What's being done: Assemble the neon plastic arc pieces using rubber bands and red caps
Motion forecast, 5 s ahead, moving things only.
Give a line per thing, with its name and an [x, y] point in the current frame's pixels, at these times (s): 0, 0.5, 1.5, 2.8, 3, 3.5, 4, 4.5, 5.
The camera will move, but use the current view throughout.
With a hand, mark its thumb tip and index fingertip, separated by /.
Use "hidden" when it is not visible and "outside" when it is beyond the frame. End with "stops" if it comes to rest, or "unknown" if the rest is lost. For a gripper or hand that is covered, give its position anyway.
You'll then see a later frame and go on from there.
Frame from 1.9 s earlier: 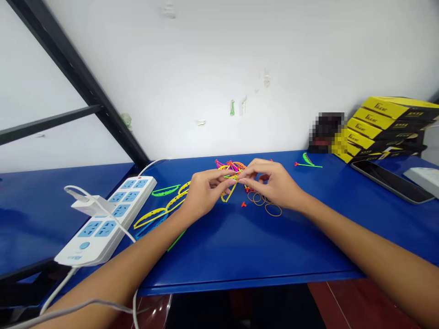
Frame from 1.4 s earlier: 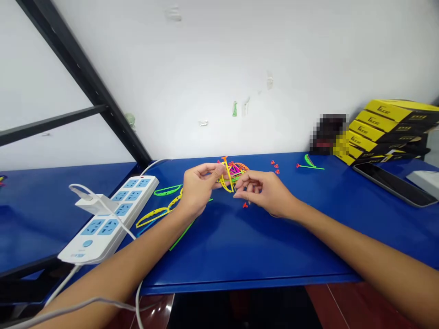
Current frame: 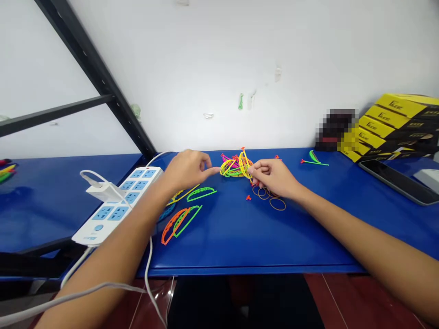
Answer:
green plastic arc piece: [201, 194] [202, 194] [239, 181] [242, 183] [242, 181] [241, 181] [238, 173] stops
left hand: [222, 172]/[212, 173] [208, 193]/[203, 192] [244, 180]/[242, 176] [245, 182]/[253, 170] [244, 180]/[253, 171] [244, 179]/[247, 169] [238, 169]/[242, 160] [237, 166]/[240, 157] [239, 166]/[239, 162]
right hand: [244, 172]/[250, 177] [261, 167]/[264, 172] [256, 169]/[254, 170] [249, 171]/[250, 173] [250, 173]/[249, 174] [247, 173]/[249, 174] [243, 178]/[247, 183] [242, 181]/[248, 188] [240, 183]/[247, 190]

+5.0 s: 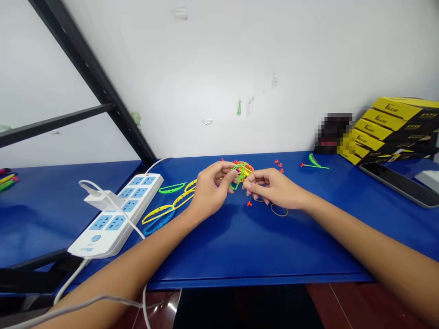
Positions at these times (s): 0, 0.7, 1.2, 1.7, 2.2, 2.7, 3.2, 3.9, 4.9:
left hand: [239, 171]/[239, 167] [238, 167]/[231, 165] [237, 166]/[230, 165] [241, 169]/[233, 168] [248, 177]/[239, 173] [247, 177]/[241, 174] [246, 176]/[243, 180] [241, 170]/[237, 173] [240, 169]/[235, 169]

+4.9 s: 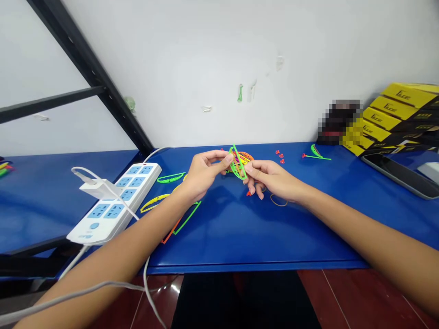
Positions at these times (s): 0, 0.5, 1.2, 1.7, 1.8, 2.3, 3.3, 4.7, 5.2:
green plastic arc piece: [237, 164] [247, 154] [240, 165] hidden hidden hidden hidden hidden hidden
orange plastic arc piece: [171, 231] [171, 231] [176, 226] [245, 171] [250, 164] [249, 177] [247, 175] [247, 171] [244, 173]
tan rubber band: hidden hidden [259, 186] [259, 186] [259, 186] [259, 186] [259, 186] [259, 164] hidden
left hand: [239, 158]/[234, 160] [218, 177]/[209, 177] [185, 217]/[173, 215] [247, 164]/[238, 163] [251, 163]/[242, 161] [250, 172]/[242, 173] [251, 168]/[241, 171] [246, 171]/[244, 170] [244, 169]/[247, 164]
right hand: [239, 171]/[246, 183] [249, 163]/[256, 174] [261, 162]/[259, 167] [258, 179]/[265, 180] [257, 179]/[263, 178] [255, 164]/[259, 165] [249, 162]/[249, 158] [254, 160]/[260, 163] [252, 161]/[251, 169]

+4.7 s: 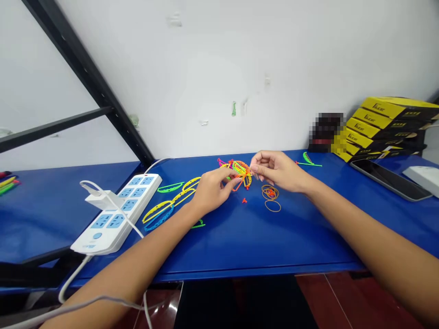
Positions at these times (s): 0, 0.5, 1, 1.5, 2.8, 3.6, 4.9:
orange plastic arc piece: [238, 181] [236, 183] [236, 181] [237, 183] [237, 184] [237, 182] [228, 168]
left hand: [240, 180]/[239, 179] [239, 178]/[241, 174] [236, 176]/[241, 169] [239, 180]/[242, 167] [239, 182]/[242, 167] [239, 179]/[239, 168] [231, 162]/[224, 164]
right hand: [247, 170]/[253, 172] [245, 171]/[246, 178] [242, 178]/[245, 185] [243, 171]/[243, 175] [243, 171]/[248, 175] [239, 174]/[245, 179] [232, 187]/[241, 195]

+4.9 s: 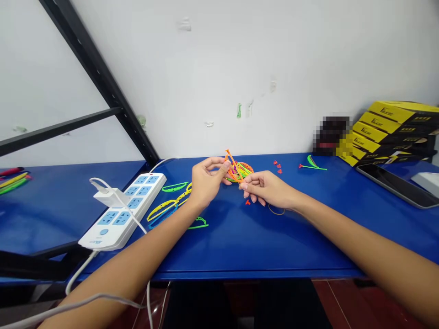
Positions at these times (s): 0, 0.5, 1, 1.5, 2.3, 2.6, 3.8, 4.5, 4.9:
orange plastic arc piece: [233, 168] [236, 172] [235, 173] [234, 173] [243, 165] [246, 162] [243, 168] stops
yellow plastic arc piece: [196, 184] [196, 184] [196, 184] [196, 184] [196, 184] [196, 183] [228, 168] [239, 182] [240, 183]
left hand: [236, 162]/[228, 164] [240, 166]/[233, 167] [240, 167]/[233, 168] [242, 167]/[232, 170] [208, 172]/[200, 173] [201, 181]/[195, 181] [228, 164]/[226, 162] [242, 180]/[240, 177] [244, 182]/[243, 181]
right hand: [237, 187]/[245, 196] [240, 185]/[246, 191] [242, 187]/[244, 191] [239, 190]/[245, 195] [243, 176]/[250, 182] [247, 171]/[252, 177] [263, 191]/[272, 190] [250, 169]/[255, 171] [247, 169]/[250, 171]

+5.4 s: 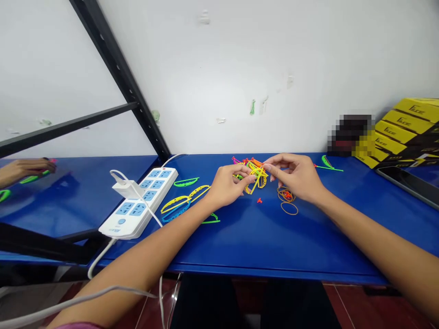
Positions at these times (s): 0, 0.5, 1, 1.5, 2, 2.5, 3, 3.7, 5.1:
yellow plastic arc piece: [253, 181] [253, 180] [252, 178] [252, 178] [253, 179] [253, 179] [252, 179] [250, 175] [239, 163]
tan rubber band: hidden hidden [283, 191] [279, 185] [270, 172] hidden hidden hidden hidden
left hand: [257, 178]/[253, 178] [256, 176]/[252, 177] [252, 174]/[250, 173] [253, 175]/[249, 175] [255, 177]/[251, 178] [256, 179]/[255, 178] [254, 178]/[258, 166] [255, 168]/[248, 167] [246, 159]/[239, 160]
right hand: [261, 167]/[263, 168] [264, 167]/[261, 168] [280, 183]/[284, 185] [274, 180]/[281, 182] [267, 169]/[266, 170] [262, 171]/[262, 173] [261, 174]/[262, 175] [252, 181]/[256, 187] [243, 167]/[253, 176]

